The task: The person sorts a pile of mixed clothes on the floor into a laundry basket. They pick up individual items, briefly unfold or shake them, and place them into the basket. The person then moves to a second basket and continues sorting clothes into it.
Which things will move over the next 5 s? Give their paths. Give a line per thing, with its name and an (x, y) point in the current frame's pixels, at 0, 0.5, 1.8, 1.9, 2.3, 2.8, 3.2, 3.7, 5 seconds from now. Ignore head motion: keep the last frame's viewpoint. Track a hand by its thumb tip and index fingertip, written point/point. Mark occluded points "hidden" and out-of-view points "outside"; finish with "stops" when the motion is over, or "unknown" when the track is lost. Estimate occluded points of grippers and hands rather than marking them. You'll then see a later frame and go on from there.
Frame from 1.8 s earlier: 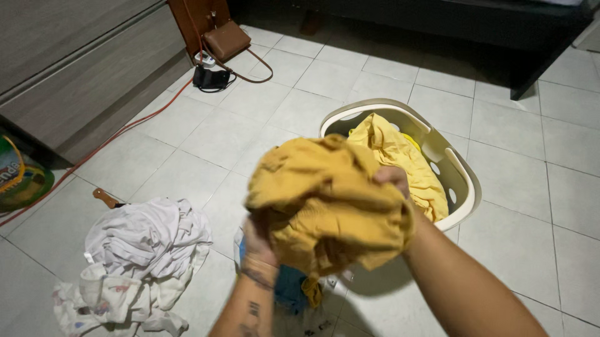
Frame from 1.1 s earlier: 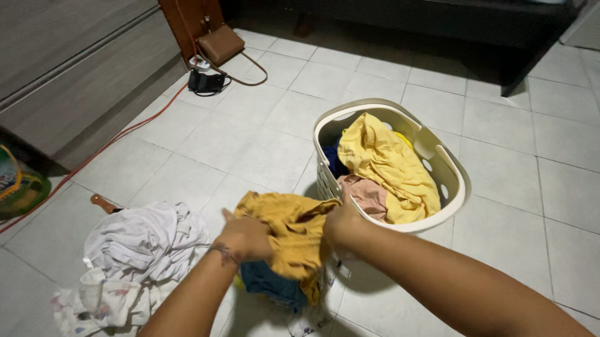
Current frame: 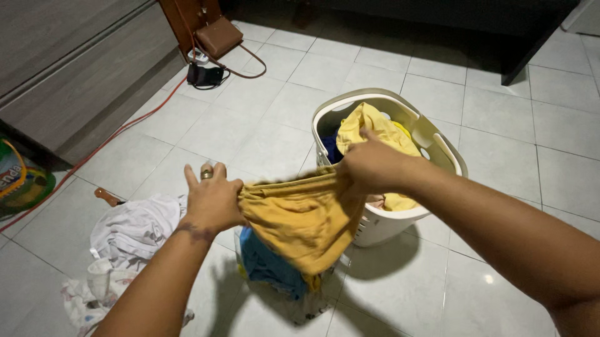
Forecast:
mustard yellow shorts: (302, 217) (284, 187) (381, 153) (378, 192) stops
sky blue garment: (270, 264) (270, 264) (270, 264) (281, 231) (273, 239) (262, 169) (352, 133) (353, 154) (359, 156)
grey patterned garment: (307, 304) (307, 304) (307, 304) (307, 304) (307, 304) (307, 304) (307, 304) (267, 253) (324, 84)
left hand: (258, 220)/(243, 189) (221, 175)/(220, 165) (273, 239)/(251, 222) (275, 246)/(251, 237) (265, 239)/(255, 243) (252, 149)/(259, 160) (254, 228)/(242, 217) (268, 261)/(250, 252) (301, 134)/(279, 85)
right hand: (348, 201)/(346, 191) (342, 162)/(350, 158) (340, 204)/(340, 168) (344, 203)/(336, 171) (339, 198)/(336, 175) (299, 161)/(294, 134) (371, 123)/(364, 99) (361, 187)/(355, 162) (350, 42)/(350, 16)

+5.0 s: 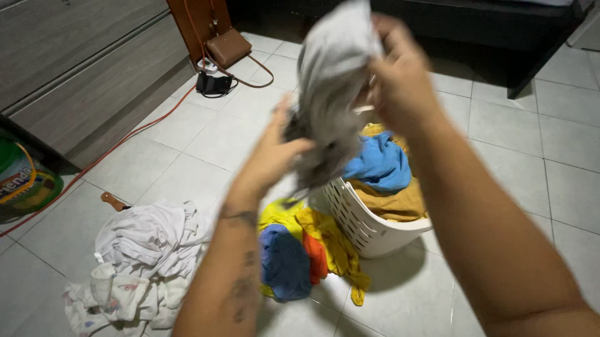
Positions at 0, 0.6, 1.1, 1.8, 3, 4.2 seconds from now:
grey patterned garment: (333, 94) (386, 151) (380, 155) stops
golden yellow garment: (336, 245) (336, 245) (329, 243) (303, 179) (384, 172) (293, 228)
bunch of blue, yellow and orange clothes: (289, 253) (289, 253) (289, 253) (289, 253) (279, 261) (171, 184)
cream plastic laundry basket: (384, 192) (384, 192) (384, 192) (384, 192) (384, 192) (320, 201)
left hand: (308, 143)/(288, 94) (309, 195)/(308, 196) (335, 249)/(318, 225) (288, 172)/(278, 167) (275, 264)/(238, 275) (197, 192)/(188, 186)
right hand: (358, 54)/(359, 29) (369, 167)/(378, 139) (352, 188)/(352, 161) (352, 183)/(352, 148) (342, 207)/(333, 176) (333, 251)/(295, 242)

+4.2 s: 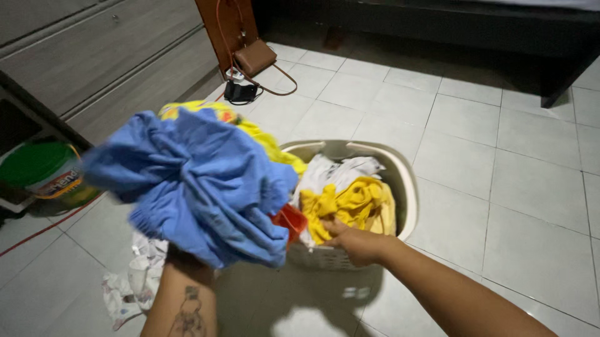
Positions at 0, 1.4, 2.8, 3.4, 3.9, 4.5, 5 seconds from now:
bunch of blue, yellow and orange clothes: (206, 183) (303, 189) (265, 186) stops
cream plastic laundry basket: (345, 204) (320, 206) (319, 186) (275, 174) (278, 176) (283, 179) (283, 179)
large white shirt: (150, 245) (150, 245) (150, 245) (177, 237) (144, 222) (150, 106) (269, 151)
left hand: (229, 191)/(220, 185) (311, 226)/(307, 175) (172, 249)/(141, 242) (198, 247)/(180, 233) (107, 199)/(109, 198) (79, 66)/(119, 51) (247, 153)/(236, 132)
right hand: (356, 254)/(319, 244) (316, 240)/(319, 194) (257, 221)/(261, 198) (263, 239)/(264, 216) (269, 234)/(269, 225) (185, 141)/(192, 116) (298, 150)/(291, 115)

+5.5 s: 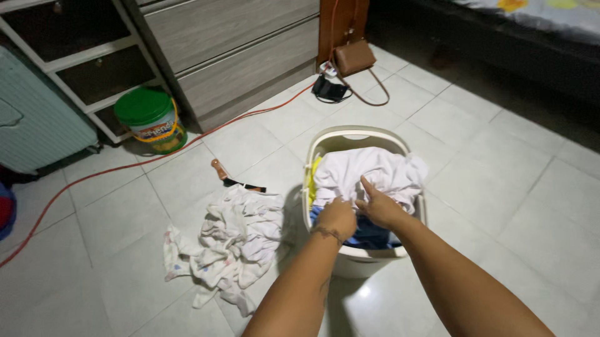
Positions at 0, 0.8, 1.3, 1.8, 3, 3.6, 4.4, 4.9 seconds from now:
small off-white cloth: (230, 213) (230, 213) (230, 224) (230, 202) (363, 190) (355, 195) hidden hidden
white cloth with colorful prints: (192, 257) (192, 257) (192, 257) (192, 257) (183, 267) (218, 175) (342, 181) (342, 189)
left hand: (349, 215)/(348, 206) (218, 251)/(223, 238) (238, 237)/(241, 226) (240, 196)/(237, 191) (227, 281)/(222, 270) (218, 180)/(225, 178) (259, 218)/(253, 206) (259, 256)/(243, 220)
right hand: (353, 202)/(360, 173) (361, 205)/(348, 193) (350, 202)/(347, 189) (299, 188)/(304, 159) (352, 210)/(359, 185) (277, 178)/(278, 166) (340, 193)/(358, 166) (329, 216)/(339, 181)

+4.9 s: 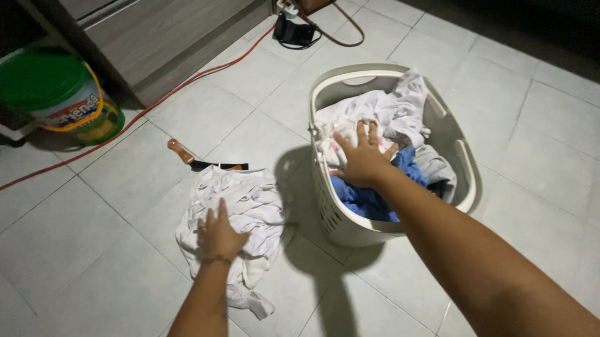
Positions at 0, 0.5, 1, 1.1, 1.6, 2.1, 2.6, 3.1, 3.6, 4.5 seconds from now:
white garment with colorful prints: (217, 197) (217, 197) (230, 181) (228, 160) (385, 123) (350, 141) (384, 142) stops
pale lilac-white shirt: (255, 220) (255, 220) (255, 220) (255, 220) (255, 220) (255, 220) (244, 207) (282, 154) (376, 169) (406, 147)
left hand: (250, 237)/(221, 199) (257, 207)/(219, 172) (213, 174)/(201, 165) (210, 157)/(199, 146) (275, 158)/(272, 129) (265, 238)/(220, 216) (223, 193)/(218, 198) (300, 115)/(306, 105) (331, 143)/(318, 111) (260, 123)/(260, 115)
right hand: (330, 178)/(334, 134) (332, 174)/(337, 132) (333, 170)/(336, 135) (329, 161)/(334, 128) (396, 99)/(413, 36) (342, 171)/(355, 124) (338, 171)/(350, 124) (296, 172)/(299, 127) (428, 69)/(399, 79) (499, 93)/(492, 82)

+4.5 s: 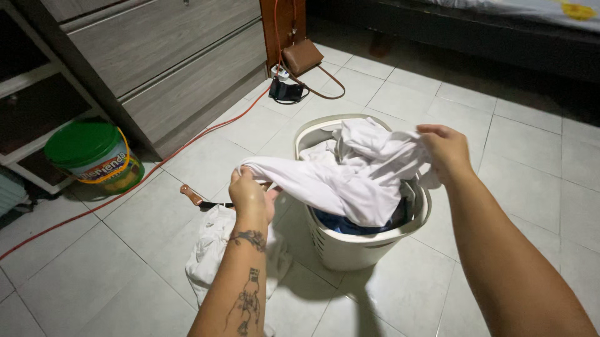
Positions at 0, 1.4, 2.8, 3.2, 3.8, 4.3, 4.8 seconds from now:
pale lilac-white shirt: (356, 176) (347, 177) (322, 176) stops
cream cloth: hidden (250, 267) (366, 181) (369, 175) stops
plain white garment: (216, 251) (216, 251) (216, 251) (222, 248) (228, 231) (237, 153) (359, 136)
left hand: (246, 166)/(248, 161) (270, 299)/(252, 303) (232, 286)/(193, 288) (228, 296)/(223, 304) (232, 271)/(206, 258) (263, 167)/(238, 117) (331, 142)/(319, 123)
right hand: (418, 133)/(414, 125) (314, 206)/(321, 167) (330, 187)/(339, 155) (336, 185)/(342, 154) (336, 185)/(342, 154) (291, 189)/(305, 127) (380, 148)/(388, 137)

